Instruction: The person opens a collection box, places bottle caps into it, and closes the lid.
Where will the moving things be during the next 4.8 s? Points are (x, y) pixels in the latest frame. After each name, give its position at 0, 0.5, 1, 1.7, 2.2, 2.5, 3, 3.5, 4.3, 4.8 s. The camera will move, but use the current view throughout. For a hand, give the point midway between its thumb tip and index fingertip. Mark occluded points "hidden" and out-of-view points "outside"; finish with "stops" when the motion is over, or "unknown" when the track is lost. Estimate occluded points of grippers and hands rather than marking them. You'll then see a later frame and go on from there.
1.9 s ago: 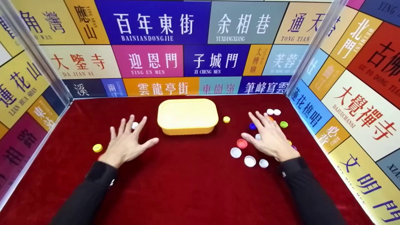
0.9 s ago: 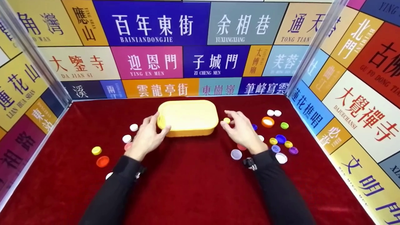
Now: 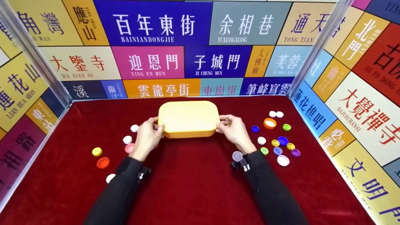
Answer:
yellow plastic box: (189, 125) (189, 125) (190, 127) (190, 131) (192, 135) (192, 139) (192, 148) (191, 155) (192, 158) (192, 158)
yellow plastic lid: (189, 116) (189, 116) (189, 118) (190, 122) (191, 127) (192, 131) (191, 139) (191, 148) (192, 151) (191, 151)
left hand: (166, 118) (166, 119) (167, 121) (167, 126) (167, 133) (167, 137) (164, 146) (162, 152) (162, 158) (162, 157)
right hand: (221, 118) (221, 119) (221, 121) (223, 124) (225, 129) (226, 132) (227, 140) (227, 150) (228, 144) (213, 166)

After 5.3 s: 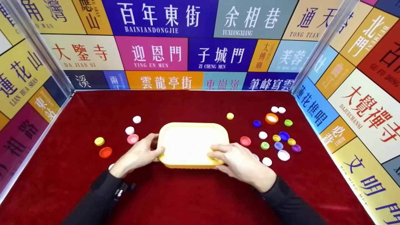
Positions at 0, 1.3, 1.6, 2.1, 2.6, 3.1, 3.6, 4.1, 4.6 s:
yellow plastic lid: (193, 144) (193, 140) (194, 135) (195, 129) (204, 110) (214, 86) (210, 98) (207, 106) (205, 107)
right hand: (217, 159) (218, 154) (220, 144) (224, 130) (233, 109) (237, 96) (228, 102) (226, 113) (228, 112)

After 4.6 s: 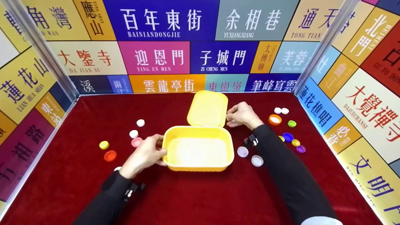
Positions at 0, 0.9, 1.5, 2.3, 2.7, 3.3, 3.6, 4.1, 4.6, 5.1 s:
red bottle cap: (249, 142) (249, 142) (249, 142) (249, 143) (249, 142) (246, 135) (238, 130) (220, 146) (218, 154) (218, 155)
right hand: (231, 114) (248, 111) (252, 129) (248, 142) (247, 142) (246, 134) (236, 129) (220, 146) (217, 151) (220, 144)

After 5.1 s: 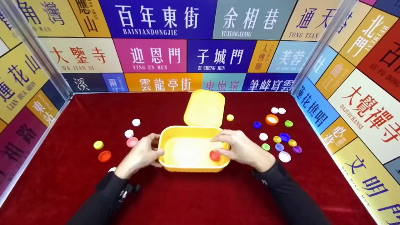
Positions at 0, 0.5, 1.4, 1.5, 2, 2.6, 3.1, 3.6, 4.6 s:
small dark blue bottle cap: (257, 125) (257, 126) (256, 127) (257, 128) (257, 133) (245, 128) (218, 144) (212, 164) (212, 164)
right hand: (217, 144) (233, 125) (254, 126) (254, 127) (256, 132) (244, 127) (218, 144) (210, 155) (229, 131)

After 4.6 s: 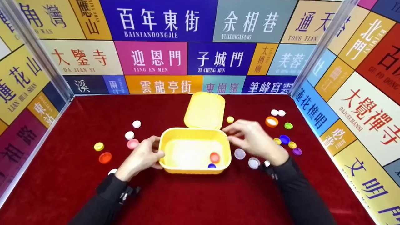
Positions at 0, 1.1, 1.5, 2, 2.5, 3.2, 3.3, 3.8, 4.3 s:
small yellow bottle cap: (230, 119) (230, 119) (230, 121) (231, 117) (221, 116) (203, 144) (203, 147) (203, 152) (204, 154)
right hand: (229, 133) (232, 117) (233, 118) (233, 114) (224, 114) (207, 143) (207, 146) (206, 147) (206, 143)

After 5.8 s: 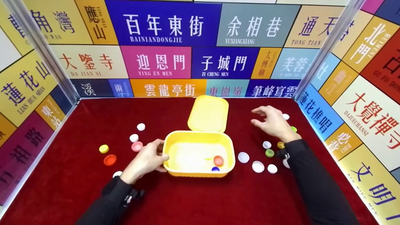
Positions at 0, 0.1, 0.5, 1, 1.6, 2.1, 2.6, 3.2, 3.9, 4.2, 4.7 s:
orange bottle cap with white inside: (275, 125) (275, 125) (275, 125) (274, 125) (272, 125) (258, 119) (235, 120) (213, 141) (201, 164) stops
right hand: (256, 114) (261, 113) (272, 117) (274, 122) (272, 122) (258, 115) (235, 118) (213, 141) (203, 156) (205, 153) (209, 143)

